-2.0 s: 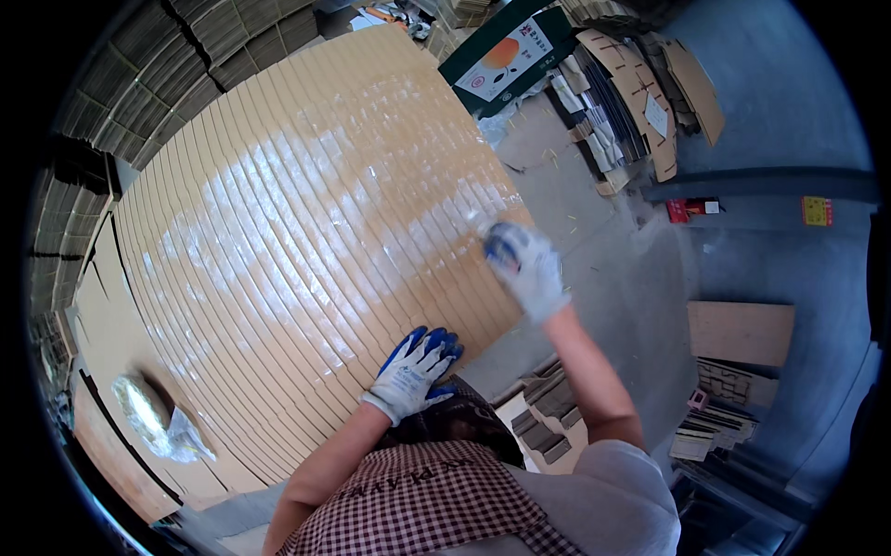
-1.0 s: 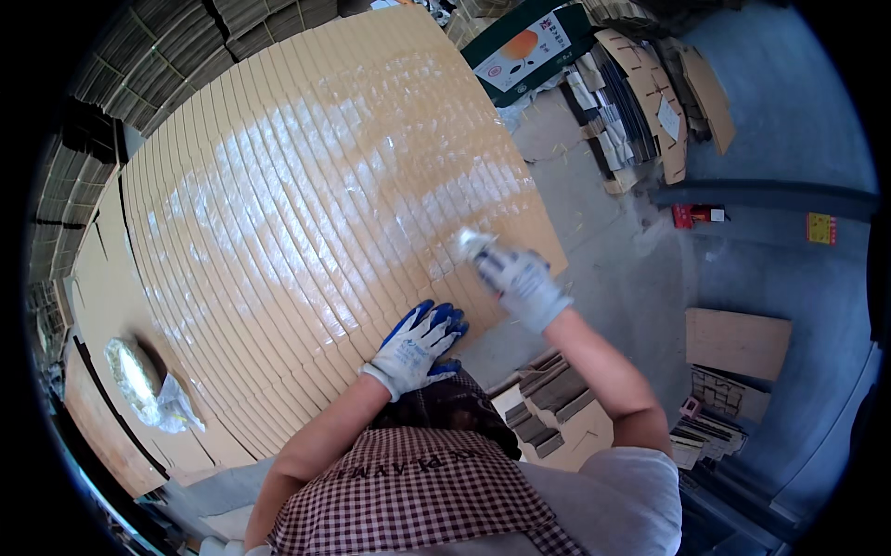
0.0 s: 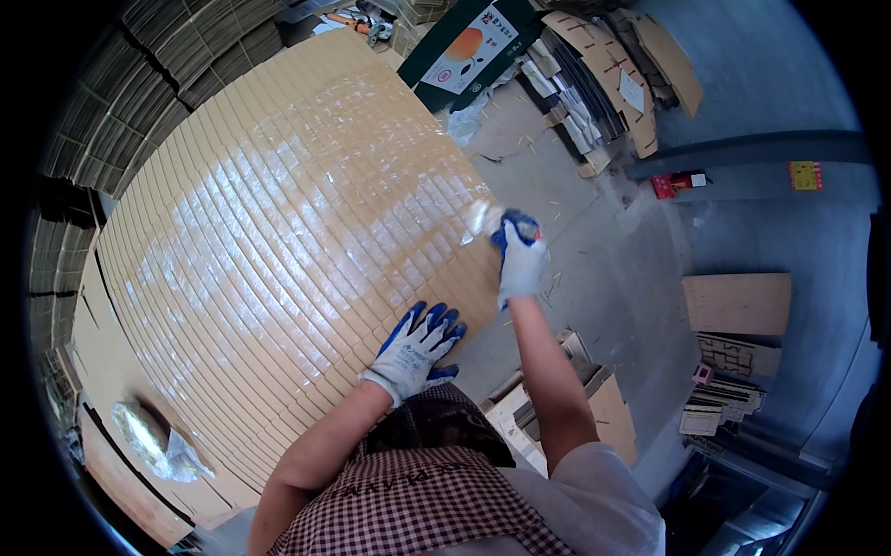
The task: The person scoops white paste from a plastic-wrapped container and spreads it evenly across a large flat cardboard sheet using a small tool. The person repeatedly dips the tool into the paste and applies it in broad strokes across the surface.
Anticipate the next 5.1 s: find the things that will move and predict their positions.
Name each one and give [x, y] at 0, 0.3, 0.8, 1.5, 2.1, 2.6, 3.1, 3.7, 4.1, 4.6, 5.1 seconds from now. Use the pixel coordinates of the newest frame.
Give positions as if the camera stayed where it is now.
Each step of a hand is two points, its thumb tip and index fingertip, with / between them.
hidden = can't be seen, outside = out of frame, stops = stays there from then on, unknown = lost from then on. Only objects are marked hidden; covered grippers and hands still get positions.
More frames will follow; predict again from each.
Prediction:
paste brush with red-tipped handle: [500, 224] [489, 229] [476, 245] [481, 216] [442, 147] [465, 96] [431, 102] [442, 75] [431, 66] [409, 64] [340, 72]
left hand: [456, 372]/[462, 327] [456, 373]/[462, 327] [456, 374]/[462, 328] [458, 374]/[463, 329] [461, 371]/[464, 328] [465, 372]/[466, 333] [543, 286]/[549, 263] [537, 290]/[545, 270] [547, 279]/[549, 263] [554, 280]/[559, 267] [557, 284]/[561, 266]
right hand: [510, 220]/[520, 218] [493, 229]/[505, 218] [499, 271]/[487, 254] [504, 230]/[496, 212] [449, 166]/[450, 146] [461, 103]/[473, 89] [432, 100]/[440, 93] [434, 81]/[447, 66] [425, 65]/[441, 51] [408, 67]/[409, 57] [333, 76]/[352, 59]

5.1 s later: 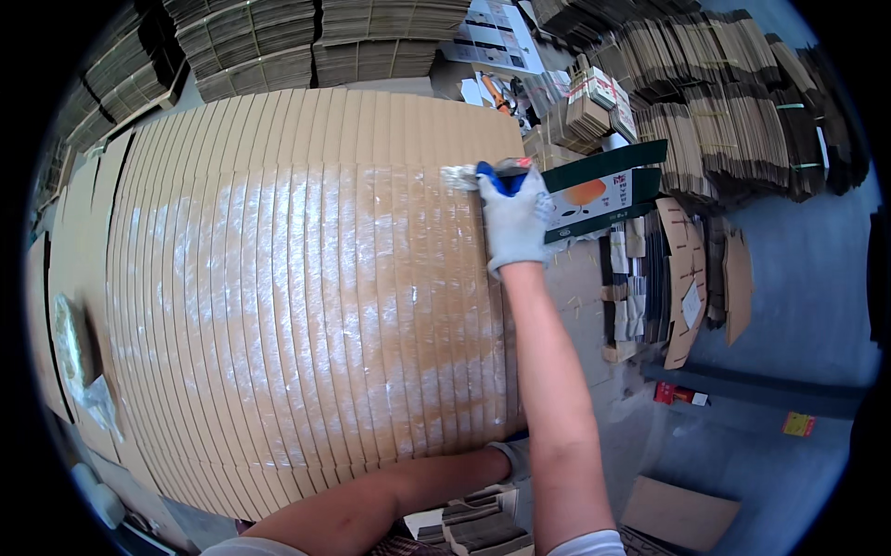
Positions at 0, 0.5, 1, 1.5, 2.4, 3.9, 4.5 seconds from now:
paste brush with red-tipped handle: [489, 174] [535, 174] [529, 176] [467, 164] [453, 296] [457, 395] [280, 429]
left hand: [539, 461]/[551, 447] [539, 459]/[551, 441] [540, 455]/[553, 438] [549, 457]/[561, 439] [323, 506]/[321, 472] [141, 390]/[134, 360] [153, 394]/[139, 359]
right hand: [481, 174]/[507, 168] [528, 169]/[551, 161] [526, 177]/[548, 165] [459, 167]/[487, 153] [448, 303]/[462, 282] [443, 415]/[457, 393] [279, 443]/[285, 419]

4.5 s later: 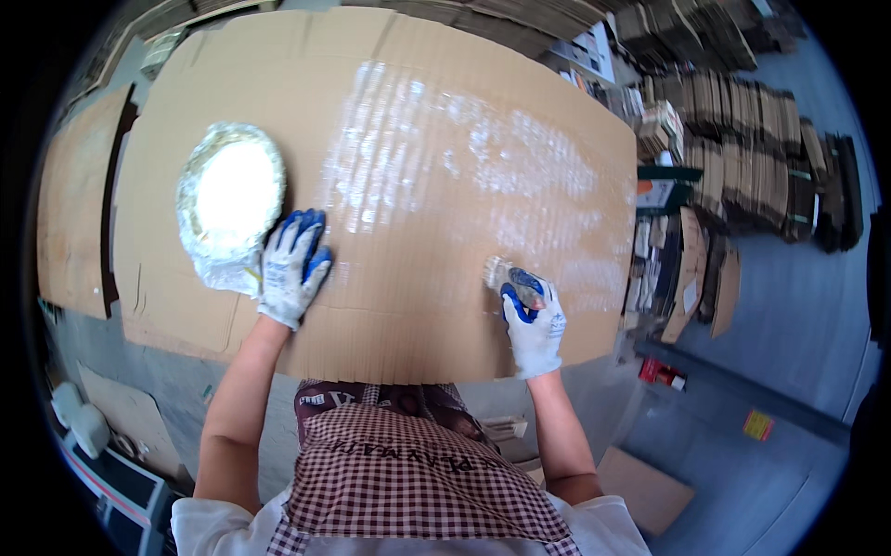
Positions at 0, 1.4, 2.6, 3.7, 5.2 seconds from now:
paste brush with red-tipped handle: [512, 284] [401, 217] [481, 254] [373, 226] [427, 158]
left hand: [327, 257]/[319, 218] [317, 234]/[314, 209] [313, 239]/[309, 212] [310, 256]/[312, 227] [313, 265]/[311, 232]
right hand: [508, 295]/[521, 276] [408, 200]/[411, 198] [466, 278]/[471, 246] [366, 253]/[369, 229] [426, 168]/[441, 150]

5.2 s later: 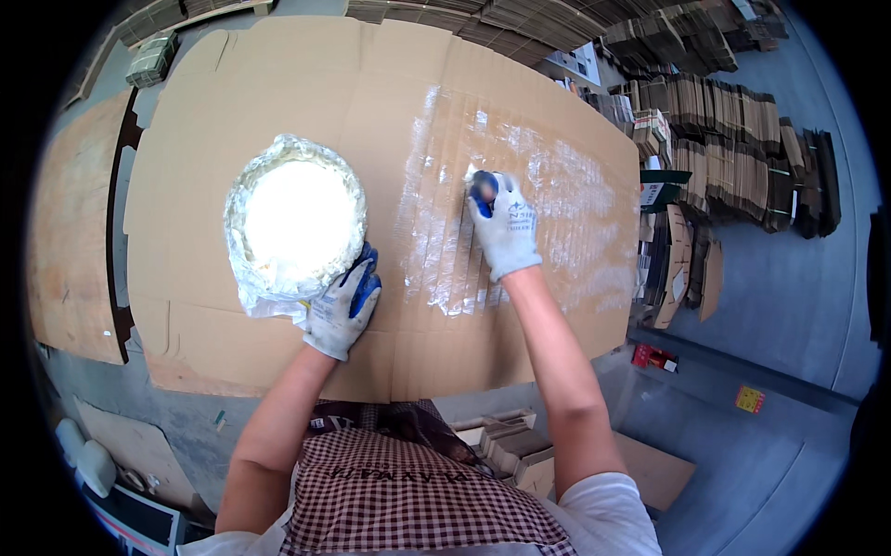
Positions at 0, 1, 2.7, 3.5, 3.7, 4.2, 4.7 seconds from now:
paste brush with red-tipped handle: [479, 185] [451, 162] [422, 292] [426, 326] [422, 339] [477, 297] [468, 318]
right hand: [479, 195]/[491, 177] [440, 172]/[461, 151] [422, 309]/[438, 280] [422, 367]/[413, 334] [438, 381]/[423, 352] [451, 345]/[453, 312] [455, 351]/[454, 323]

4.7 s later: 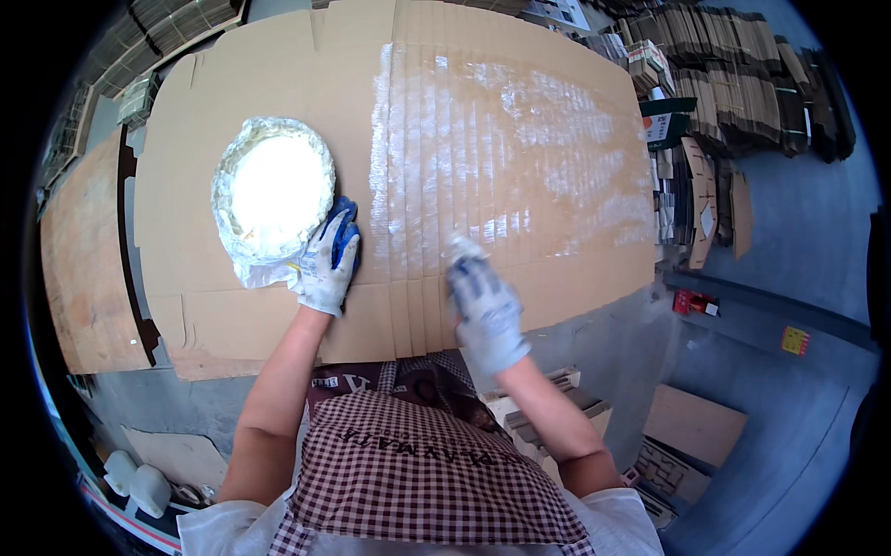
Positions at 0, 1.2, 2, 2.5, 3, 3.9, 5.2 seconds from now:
paste brush with red-tipped handle: [466, 263] [509, 247] [477, 278] [455, 278] [464, 267] [547, 231] [316, 142]
left hand: [352, 238]/[347, 210] [342, 239]/[340, 210] [343, 237]/[341, 209] [349, 237]/[344, 209] [343, 236]/[340, 209] [445, 337]/[461, 302] [494, 343]/[505, 315]
right hand: [459, 300]/[452, 269] [518, 258]/[524, 235] [482, 278]/[508, 261] [458, 282]/[478, 267] [464, 273]/[485, 257] [539, 243]/[551, 222] [303, 146]/[322, 136]

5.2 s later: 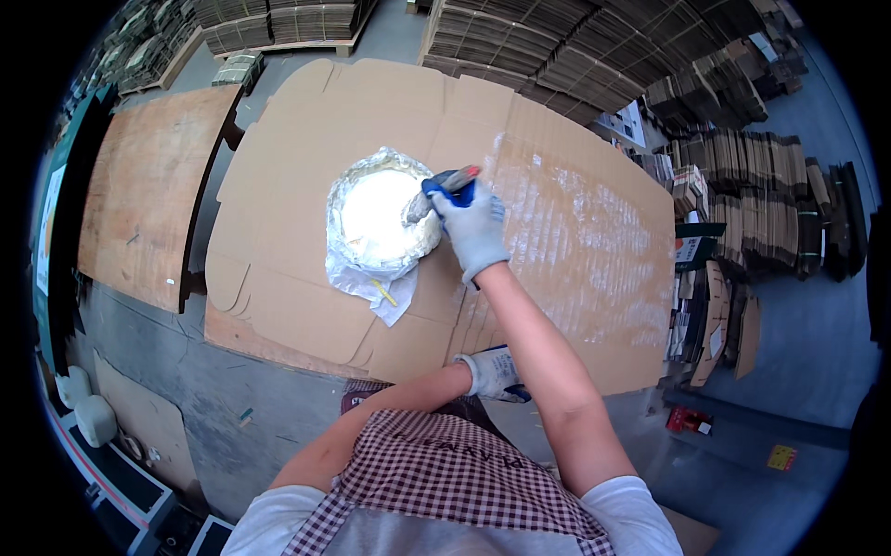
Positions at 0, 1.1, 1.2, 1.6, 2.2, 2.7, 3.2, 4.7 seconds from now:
paste brush with red-tipped handle: [439, 192] [586, 306] [528, 305] [515, 302] [595, 312] [548, 321] [603, 312] [568, 335]
left hand: [519, 400]/[532, 380] [496, 395]/[513, 377] [492, 395]/[506, 377] [497, 395]/[513, 376] [498, 395]/[514, 379] unknown
right hand: [430, 190]/[443, 189] [562, 323]/[574, 302] [527, 325]/[536, 299] [519, 316]/[526, 297] [566, 331]/[576, 309] [562, 326]/[566, 311] [592, 322]/[599, 308] [554, 361]/[562, 340]

